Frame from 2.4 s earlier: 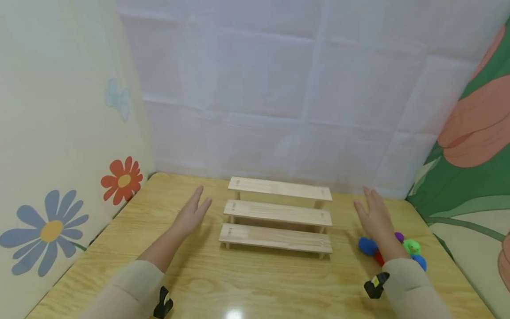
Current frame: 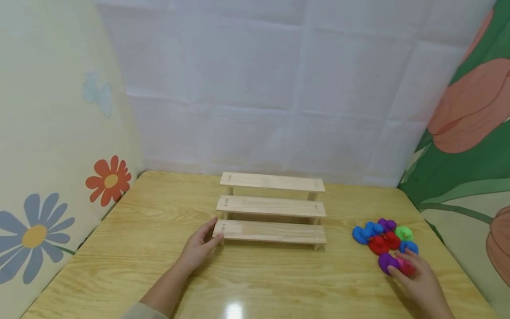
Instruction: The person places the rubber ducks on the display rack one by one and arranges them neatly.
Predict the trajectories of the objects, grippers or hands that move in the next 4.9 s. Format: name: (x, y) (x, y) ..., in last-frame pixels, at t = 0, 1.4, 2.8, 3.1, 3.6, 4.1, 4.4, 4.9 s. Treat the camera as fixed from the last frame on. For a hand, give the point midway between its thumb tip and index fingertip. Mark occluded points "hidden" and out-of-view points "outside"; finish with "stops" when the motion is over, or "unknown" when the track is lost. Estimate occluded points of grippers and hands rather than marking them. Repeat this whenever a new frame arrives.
purple rubber duck: (388, 263) (385, 264) (376, 238) (365, 229) (343, 214) (322, 199) (312, 193) (296, 184)
right hand: (372, 254) (364, 258) (357, 231) (347, 223) (327, 208) (307, 195) (296, 189) (280, 181)

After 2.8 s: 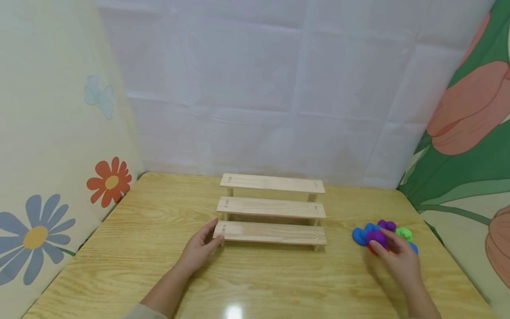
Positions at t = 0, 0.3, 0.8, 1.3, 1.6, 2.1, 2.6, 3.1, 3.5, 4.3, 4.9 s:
purple rubber duck: (376, 239) (365, 231) (343, 215) (322, 201) (312, 195) (296, 186) (280, 181) (264, 178) (255, 178) (248, 177) (246, 178)
right hand: (356, 232) (347, 224) (327, 209) (307, 196) (296, 191) (280, 182) (264, 177) (248, 175) (237, 174) (228, 173) (229, 172)

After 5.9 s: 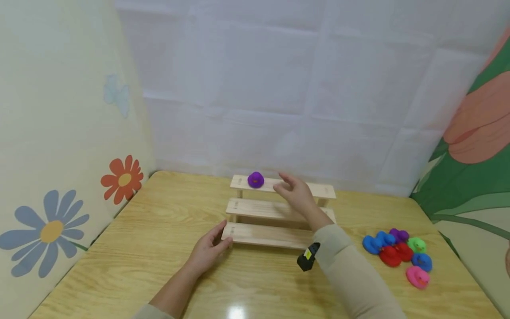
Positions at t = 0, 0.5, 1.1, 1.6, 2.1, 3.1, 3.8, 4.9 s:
right hand: (260, 178) (272, 178) (293, 186) (316, 193) (336, 203) (371, 233) (394, 252) (400, 266)

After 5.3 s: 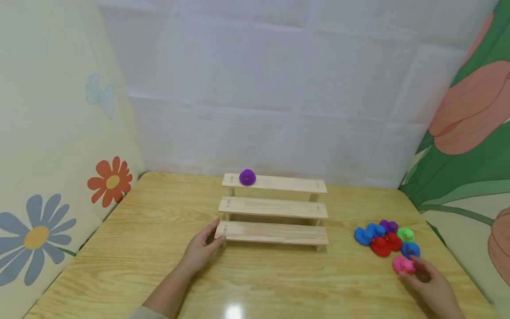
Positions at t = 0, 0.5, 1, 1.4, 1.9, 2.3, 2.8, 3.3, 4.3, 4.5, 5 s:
pink rubber duck: (403, 265) (400, 266) (400, 265) (399, 262) (380, 247) (363, 235) (344, 223) (325, 209) (301, 190) (296, 187) (285, 182)
right hand: (384, 259) (376, 259) (378, 258) (376, 255) (359, 241) (343, 229) (325, 217) (307, 206) (283, 188) (279, 185) (267, 179)

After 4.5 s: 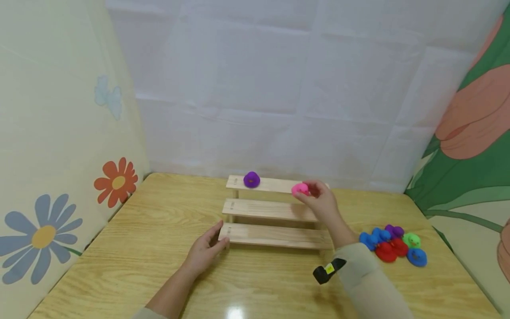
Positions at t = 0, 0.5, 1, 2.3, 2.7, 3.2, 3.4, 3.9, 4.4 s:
pink rubber duck: (300, 190) (290, 185) (286, 183) stops
right hand: (283, 188) (271, 181) (267, 181) (265, 180) (267, 179) (276, 182) (281, 184) (296, 189) (318, 199)

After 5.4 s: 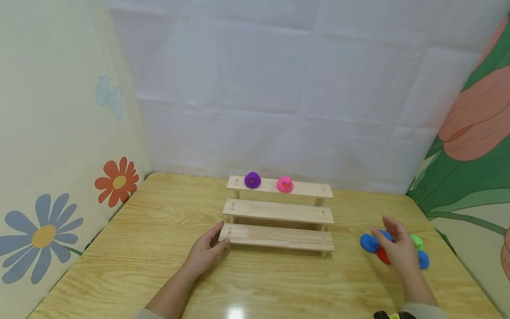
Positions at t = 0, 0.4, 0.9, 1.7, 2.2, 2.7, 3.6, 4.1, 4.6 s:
right hand: (360, 220) (371, 228) (381, 235) (401, 246) (400, 249) (397, 250) (400, 246) stops

